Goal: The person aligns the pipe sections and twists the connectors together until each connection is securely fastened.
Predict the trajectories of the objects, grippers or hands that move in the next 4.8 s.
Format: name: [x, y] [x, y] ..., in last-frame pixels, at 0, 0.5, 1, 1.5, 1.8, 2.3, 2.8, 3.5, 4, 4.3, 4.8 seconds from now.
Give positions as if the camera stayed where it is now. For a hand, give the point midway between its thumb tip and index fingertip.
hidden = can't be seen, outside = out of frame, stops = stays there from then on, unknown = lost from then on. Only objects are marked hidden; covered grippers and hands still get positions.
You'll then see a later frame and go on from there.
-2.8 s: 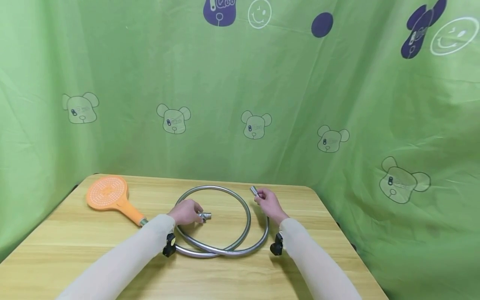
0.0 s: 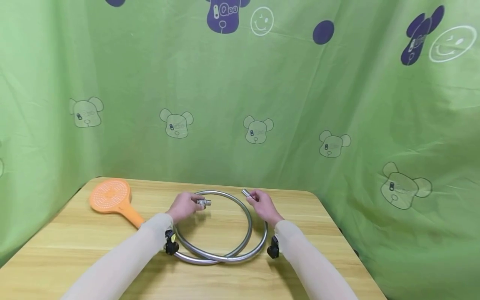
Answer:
left hand: [217, 202] [218, 198] [219, 196] [220, 194] [223, 194] [225, 196] stops
right hand: [258, 197] [253, 198] [247, 197] [241, 198] [239, 199] [236, 200] [235, 202] [233, 201] [233, 200] stops

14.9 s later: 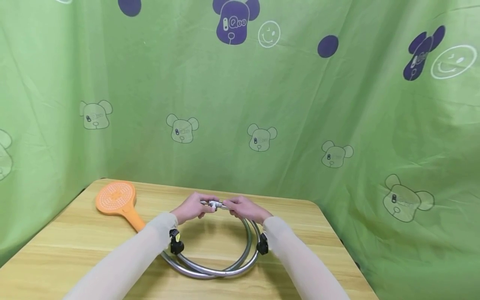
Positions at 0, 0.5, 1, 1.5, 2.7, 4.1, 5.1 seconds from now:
small chrome valve connector: [213, 205] [213, 204] [214, 204] [214, 205] [212, 204] [212, 205] [232, 195]
right hand: [236, 206] [236, 207] [237, 206] [237, 206] [235, 207] [235, 208] [251, 207]

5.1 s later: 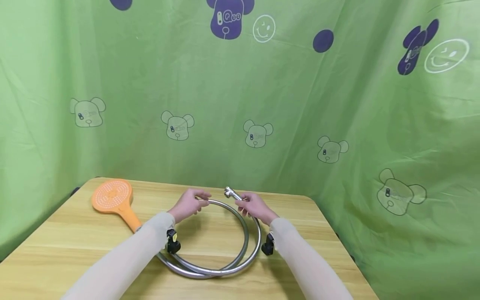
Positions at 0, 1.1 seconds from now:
small chrome valve connector: [229, 192] [246, 206]
right hand: [248, 203] [263, 215]

